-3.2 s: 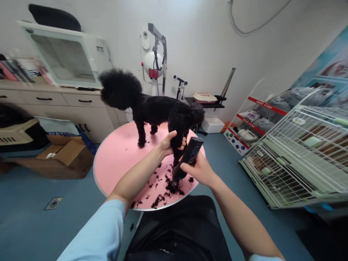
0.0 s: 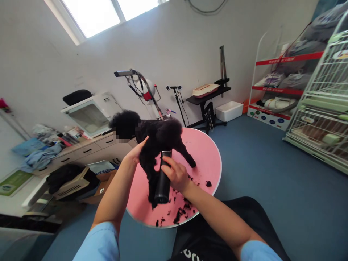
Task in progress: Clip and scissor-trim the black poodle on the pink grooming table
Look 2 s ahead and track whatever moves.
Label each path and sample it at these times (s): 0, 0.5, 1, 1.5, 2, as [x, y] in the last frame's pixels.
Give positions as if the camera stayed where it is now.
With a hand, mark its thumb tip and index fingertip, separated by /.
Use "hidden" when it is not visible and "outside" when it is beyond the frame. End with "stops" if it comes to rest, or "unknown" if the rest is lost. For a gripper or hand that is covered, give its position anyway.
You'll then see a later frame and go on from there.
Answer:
black electric hair clipper: [164, 178] [163, 176] [162, 168] [160, 157] [162, 157]
right hand: [165, 169]/[159, 165] [164, 169]/[159, 166] [166, 162]/[163, 157] [164, 161]/[157, 153] [165, 160]/[160, 151]

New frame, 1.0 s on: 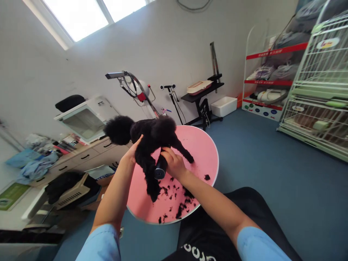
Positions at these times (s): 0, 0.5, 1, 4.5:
black electric hair clipper: [161, 165] [158, 155] [160, 154] [206, 163]
black poodle: [148, 135] [149, 136] [151, 136] [135, 132]
left hand: [144, 135]/[154, 139] [144, 136]/[155, 143] [144, 136]/[154, 143] [160, 125]/[160, 128]
right hand: [164, 159]/[161, 154] [162, 158]/[155, 151] [163, 157]/[158, 149] [205, 162]/[204, 161]

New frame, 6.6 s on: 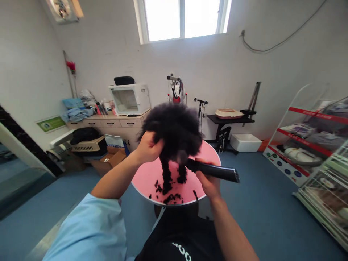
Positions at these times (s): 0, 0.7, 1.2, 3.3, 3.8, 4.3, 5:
black electric hair clipper: [212, 170] [197, 144] [208, 132] [174, 167] [182, 165] [195, 159] [187, 176]
black poodle: [174, 141] [169, 133] [172, 130] [179, 132] [180, 130] [178, 135] [177, 132]
left hand: [165, 138]/[168, 139] [180, 106]/[176, 118] [194, 102]/[184, 114] [172, 146]/[175, 155] [175, 148]/[178, 157] [173, 150]/[177, 154] [183, 157]/[181, 158]
right hand: [196, 170]/[204, 163] [177, 143]/[184, 134] [179, 137]/[187, 131] [170, 177]/[168, 171] [174, 172]/[174, 168] [188, 159]/[191, 154] [185, 175]/[185, 172]

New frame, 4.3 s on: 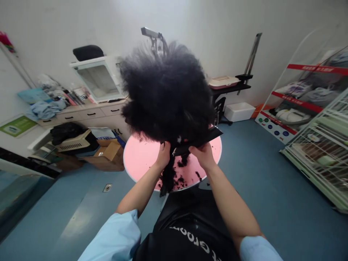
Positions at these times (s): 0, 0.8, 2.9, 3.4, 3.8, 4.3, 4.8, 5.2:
black electric hair clipper: [197, 142] [189, 161] [181, 140] [196, 141] [208, 137] [209, 180] [225, 173] [203, 93]
black poodle: [171, 116] [170, 113] hidden [193, 106] [198, 106] [195, 109] [193, 110] [194, 111]
left hand: [169, 136]/[175, 139] [182, 143]/[179, 143] unknown
right hand: [188, 144]/[191, 137] [187, 161]/[186, 157] [175, 152]/[180, 138] [185, 157]/[190, 145] [194, 158]/[197, 151] [205, 193]/[203, 187] [227, 166]/[220, 167] [186, 112]/[196, 100]

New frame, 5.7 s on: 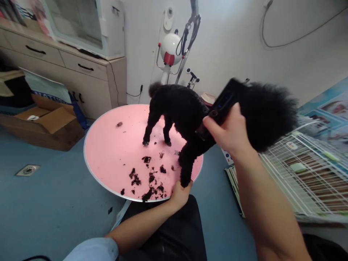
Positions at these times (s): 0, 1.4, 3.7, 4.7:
black electric hair clipper: [220, 109] [165, 159] hidden [206, 147]
black poodle: hidden [203, 119] [209, 114] [209, 116]
right hand: [206, 119]/[218, 111] [169, 163]/[171, 154] unknown

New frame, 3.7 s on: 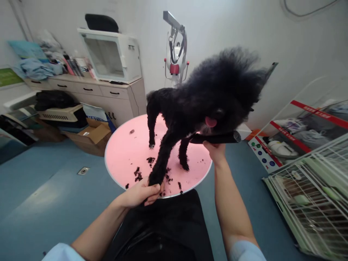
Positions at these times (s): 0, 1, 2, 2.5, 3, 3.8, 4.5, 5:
black electric hair clipper: hidden [202, 144] [184, 171] [173, 202] [198, 143] [186, 151] [176, 159] [166, 174]
black poodle: [190, 109] [191, 111] [184, 113] [176, 128] [164, 113] [143, 105] stops
left hand: [161, 186]/[156, 194] [162, 188]/[156, 198] [147, 159]/[145, 165] [172, 185]/[169, 190] [167, 196]/[165, 207] [150, 197]/[147, 204] [138, 209]/[138, 219] [137, 208]/[137, 219]

